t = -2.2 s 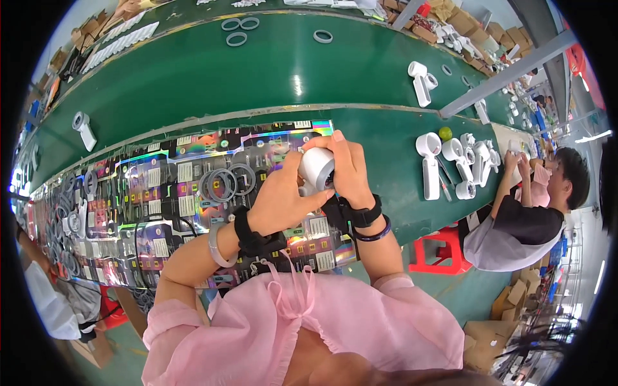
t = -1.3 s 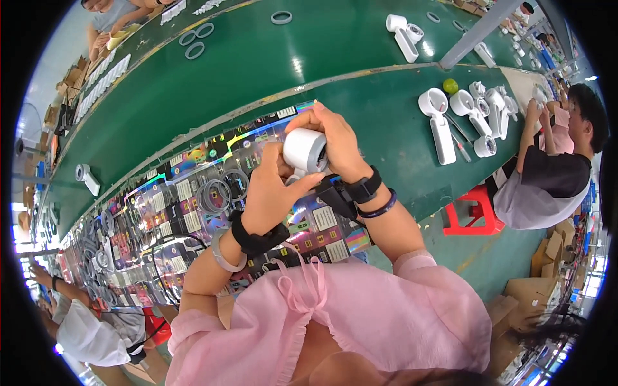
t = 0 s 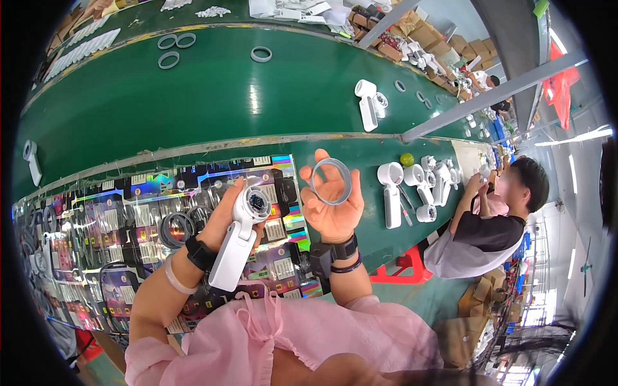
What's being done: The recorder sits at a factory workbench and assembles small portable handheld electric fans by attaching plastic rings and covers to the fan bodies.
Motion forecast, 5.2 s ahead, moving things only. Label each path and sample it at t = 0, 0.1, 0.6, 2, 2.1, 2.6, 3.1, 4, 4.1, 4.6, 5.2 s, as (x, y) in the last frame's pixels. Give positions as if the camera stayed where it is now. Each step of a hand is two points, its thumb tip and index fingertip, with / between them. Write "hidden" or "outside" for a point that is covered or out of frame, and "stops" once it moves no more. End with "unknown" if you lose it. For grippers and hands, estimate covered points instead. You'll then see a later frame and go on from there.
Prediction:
white handheld fan: (241, 234) (242, 235) (242, 235) (243, 245) (243, 246) (242, 247) (251, 254) (259, 250) (258, 249) (236, 240) (288, 265)
gray plastic ring: (330, 181) (329, 181) (277, 200) (255, 234) (253, 234) (253, 228) (264, 229) (270, 218) (268, 218) (254, 208) (290, 246)
left hand: (238, 178)/(259, 220) (238, 179)/(259, 220) (240, 176)/(269, 214) (228, 196)/(259, 203) (234, 202)/(255, 203) (232, 203)/(262, 204) (247, 195)/(272, 203) (256, 195)/(284, 204) (254, 196)/(282, 204) (236, 186)/(277, 220) (266, 236)/(285, 221)
right hand: (358, 170)/(317, 149) (358, 169)/(315, 149) (276, 222)/(274, 183) (270, 252)/(257, 240) (269, 253)/(257, 239) (268, 249)/(256, 221) (270, 254)/(261, 211) (271, 242)/(268, 191) (271, 243)/(265, 190) (285, 218)/(266, 189) (316, 233)/(294, 203)

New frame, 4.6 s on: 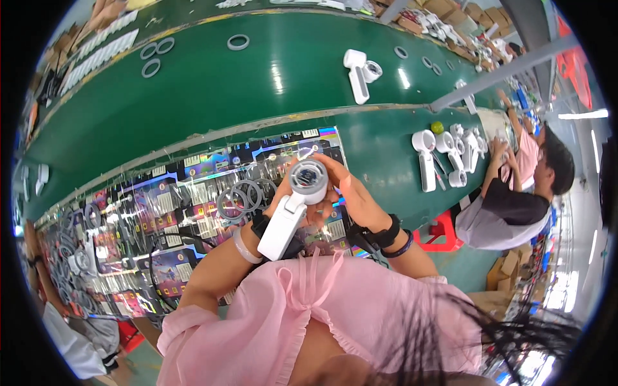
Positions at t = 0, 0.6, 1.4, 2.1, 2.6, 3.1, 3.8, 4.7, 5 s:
white handheld fan: (294, 207) (345, 224) (331, 210) (322, 229) (263, 174) (290, 176) (293, 192) (301, 211) (305, 211)
gray plastic ring: (309, 177) (346, 206) (330, 218) hidden hidden hidden (286, 179) hidden hidden
left hand: (289, 158)/(329, 186) (329, 197)/(340, 185) (332, 216)/(335, 177) (277, 223)/(315, 193) (235, 156)/(262, 153) (277, 162)/(283, 146) (253, 148)/(280, 131) (294, 190)/(291, 166) (295, 181)/(289, 160)
right hand: (342, 182)/(318, 159) (369, 192)/(347, 169) (335, 222)/(340, 177) (331, 239)/(335, 201) (275, 178)/(279, 166) (301, 162)/(303, 158) (306, 139)/(288, 152) (286, 189)/(275, 176) (286, 183)/(278, 168)

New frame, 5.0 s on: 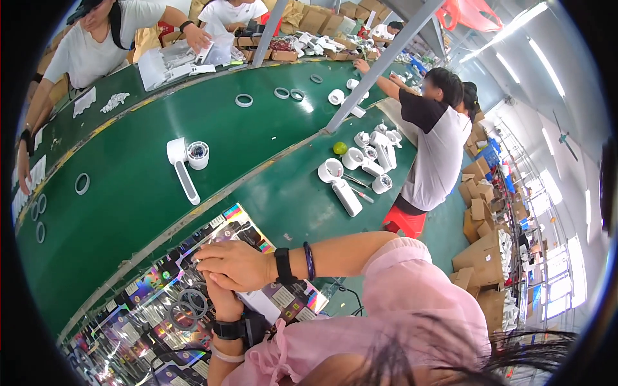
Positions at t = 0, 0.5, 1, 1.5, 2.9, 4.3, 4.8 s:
white handheld fan: (247, 292) (240, 283) (245, 280) (253, 293) (237, 293) (261, 300) (265, 299)
gray plastic ring: hidden (226, 268) (235, 263) hidden (214, 275) (268, 319) (282, 325)
left hand: (225, 268)/(211, 250) (198, 254)/(221, 246) (210, 257)/(231, 249) (225, 256)/(234, 246) (196, 254)/(224, 251) (271, 297)/(237, 276) (284, 301)/(237, 283)
right hand: (216, 278)/(202, 267) (231, 237)/(199, 232) (246, 225)/(209, 237) (228, 274)/(206, 265) (243, 209)/(206, 234) (267, 270)/(239, 267) (288, 282)/(251, 261)

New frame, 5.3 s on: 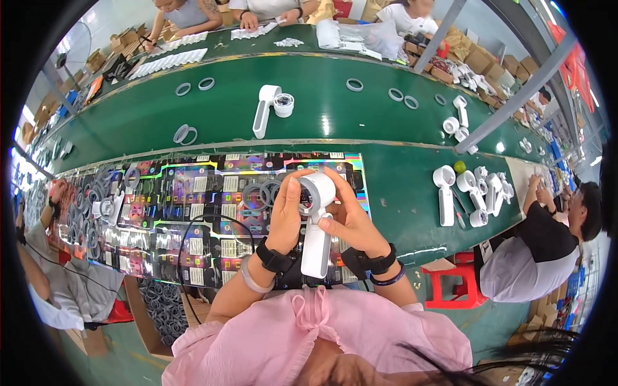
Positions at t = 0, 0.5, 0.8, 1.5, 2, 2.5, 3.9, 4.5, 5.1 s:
white handheld fan: (316, 220) (299, 214) (301, 219) (337, 214) (308, 210) (212, 173) (111, 130) stops
gray plastic ring: (308, 196) (292, 197) (296, 201) (271, 190) (175, 189) (172, 197) stops
pair of gray plastic rings: (185, 135) (185, 135) (185, 135) (185, 135) (185, 135) (185, 135) (165, 142) (167, 103) (138, 171)
gray plastic ring: (183, 89) (183, 89) (183, 89) (183, 89) (183, 89) (183, 89) (183, 89) (154, 72) (134, 100)
gray plastic ring: (207, 84) (207, 84) (207, 84) (207, 84) (207, 84) (207, 84) (207, 84) (161, 70) (136, 91)
left hand: (288, 180)/(309, 173) (309, 196)/(297, 174) (302, 192)/(299, 181) (234, 163)/(288, 181) (175, 179)/(178, 176) (263, 203)/(266, 187) (161, 137)/(163, 133) (163, 99)/(158, 100) (138, 165)/(139, 158)
right hand: (320, 222)/(327, 171) (302, 218)/(306, 175) (307, 223)/(312, 179) (345, 184)/(310, 183) (324, 197)/(312, 181) (267, 146)/(268, 126) (321, 156)/(309, 155) (321, 159)/(306, 159) (310, 154)/(297, 155)

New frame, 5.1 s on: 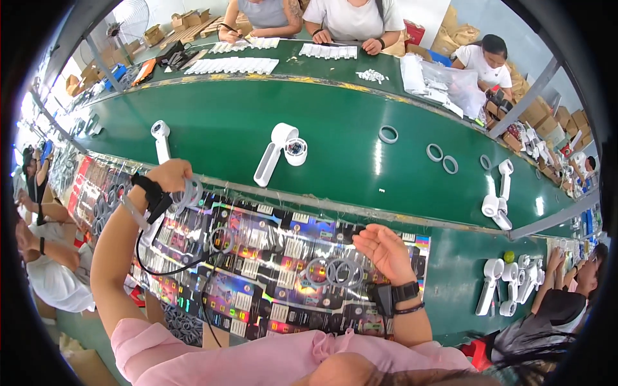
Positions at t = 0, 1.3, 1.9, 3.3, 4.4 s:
bunch of gray plastic rings: (334, 272) (314, 268) (162, 203) hidden hidden
white fan body with handle: (274, 152) (274, 152) (274, 152) (363, 228) (356, 269)
white round fan motor housing: (295, 152) (295, 152) (295, 152) (378, 221) (386, 255)
left hand: (183, 186)/(186, 177) (311, 280)/(329, 265) (185, 229)/(184, 208) (349, 222)/(337, 195) (370, 256)/(361, 218)
right hand: (384, 230)/(370, 227) (372, 229)/(362, 226) (378, 230)/(369, 226) (368, 239)/(378, 210) (400, 254)/(402, 220)

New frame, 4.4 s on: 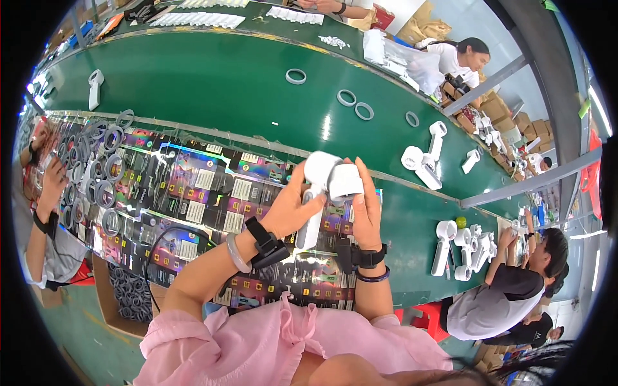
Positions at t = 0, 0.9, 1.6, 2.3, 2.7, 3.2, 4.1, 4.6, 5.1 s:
white fan body with handle: (313, 196) (323, 224) (335, 217) (220, 74) (250, 68) stops
white round fan motor housing: (345, 181) (360, 211) (362, 202) (214, 59) (237, 56) stops
gray plastic ring: (295, 76) (295, 76) (295, 76) (295, 76) (297, 64) (353, 82) (380, 99) (351, 110) (388, 114)
gray plastic ring: (347, 97) (347, 97) (347, 97) (347, 97) (347, 97) (359, 98) (364, 98) (336, 109) (395, 116)
gray plastic ring: (364, 111) (364, 111) (364, 111) (364, 111) (364, 111) (364, 111) (364, 111) (338, 114) (389, 115)
gray plastic ring: (412, 119) (412, 119) (412, 119) (412, 119) (412, 119) (412, 119) (412, 119) (412, 119) (389, 104)
left hand: (323, 197)/(314, 160) (328, 231)/(326, 190) (330, 234)/(327, 202) (198, 77)/(196, 81) (264, 65)/(247, 53) (322, 105)/(318, 84) (309, 82)/(316, 79) (290, 104)/(294, 98) (356, 99)/(361, 99)
right hand: (356, 191)/(357, 161) (354, 191)/(333, 183) (361, 178)/(345, 181) (339, 176)/(336, 177) stops

